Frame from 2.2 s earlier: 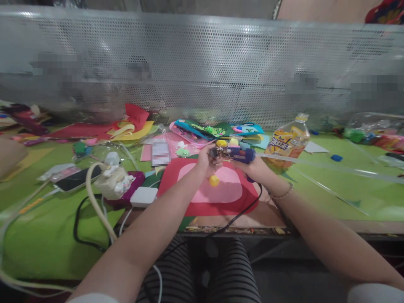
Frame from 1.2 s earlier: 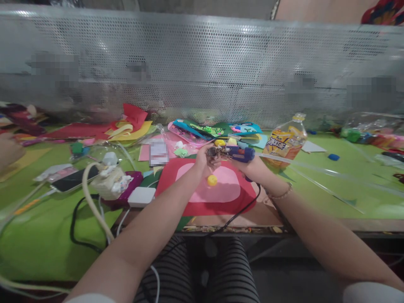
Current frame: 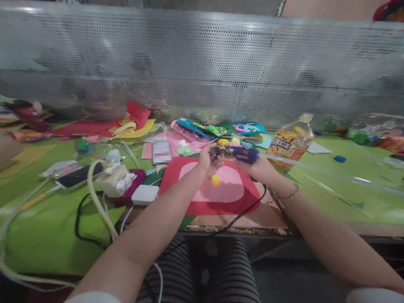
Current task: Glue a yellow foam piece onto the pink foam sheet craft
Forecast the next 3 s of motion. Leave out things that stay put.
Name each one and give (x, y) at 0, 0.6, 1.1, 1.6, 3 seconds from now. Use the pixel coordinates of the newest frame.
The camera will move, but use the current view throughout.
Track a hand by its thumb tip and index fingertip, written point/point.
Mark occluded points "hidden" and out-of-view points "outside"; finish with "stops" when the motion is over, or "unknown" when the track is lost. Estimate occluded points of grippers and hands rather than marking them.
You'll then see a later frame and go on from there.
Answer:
left hand: (216, 145)/(217, 152) (214, 143)/(216, 146) (214, 144)/(216, 147) (215, 145)/(218, 142) (215, 143)/(218, 145)
right hand: (233, 161)/(232, 159) (231, 162)/(233, 165) (231, 161)/(236, 166) (235, 159)/(234, 162) (235, 159)/(242, 163)

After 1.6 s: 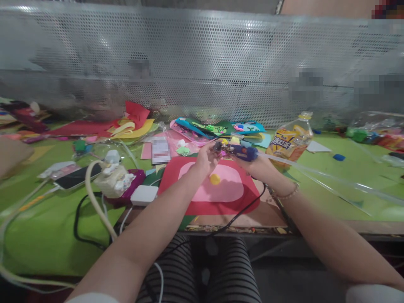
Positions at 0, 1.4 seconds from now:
right hand: (235, 159)/(233, 161) (235, 159)/(242, 162)

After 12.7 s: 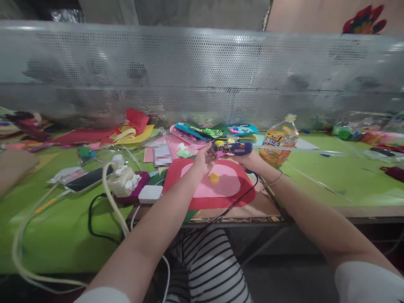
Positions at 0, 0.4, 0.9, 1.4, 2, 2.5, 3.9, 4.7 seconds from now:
left hand: (211, 142)/(213, 147) (212, 142)/(214, 147) (213, 142)/(215, 147) (214, 142)/(215, 147) (213, 143)/(213, 145) (213, 143)/(213, 143) (208, 139)/(212, 146) (201, 139)/(203, 144)
right hand: (229, 156)/(232, 157) (232, 155)/(239, 160) (230, 157)/(236, 161) (229, 156)/(234, 157) (229, 157)/(231, 159) (230, 161)/(231, 160) (231, 158)/(229, 155) (235, 157)/(237, 157)

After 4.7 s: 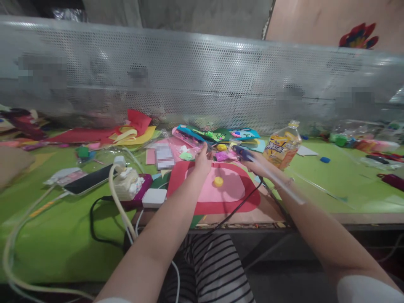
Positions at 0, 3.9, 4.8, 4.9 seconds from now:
blue hot glue gun: (243, 154) hidden (296, 187) (296, 187)
small whitish scrap: hidden (188, 125) (225, 142) (224, 143)
left hand: (205, 142)/(206, 147) (201, 149)/(203, 154) (207, 144)/(210, 150) (207, 143)/(211, 150)
right hand: (240, 162)/(241, 161) (193, 124)/(187, 124) (223, 149)/(225, 141) (221, 150)/(222, 141)

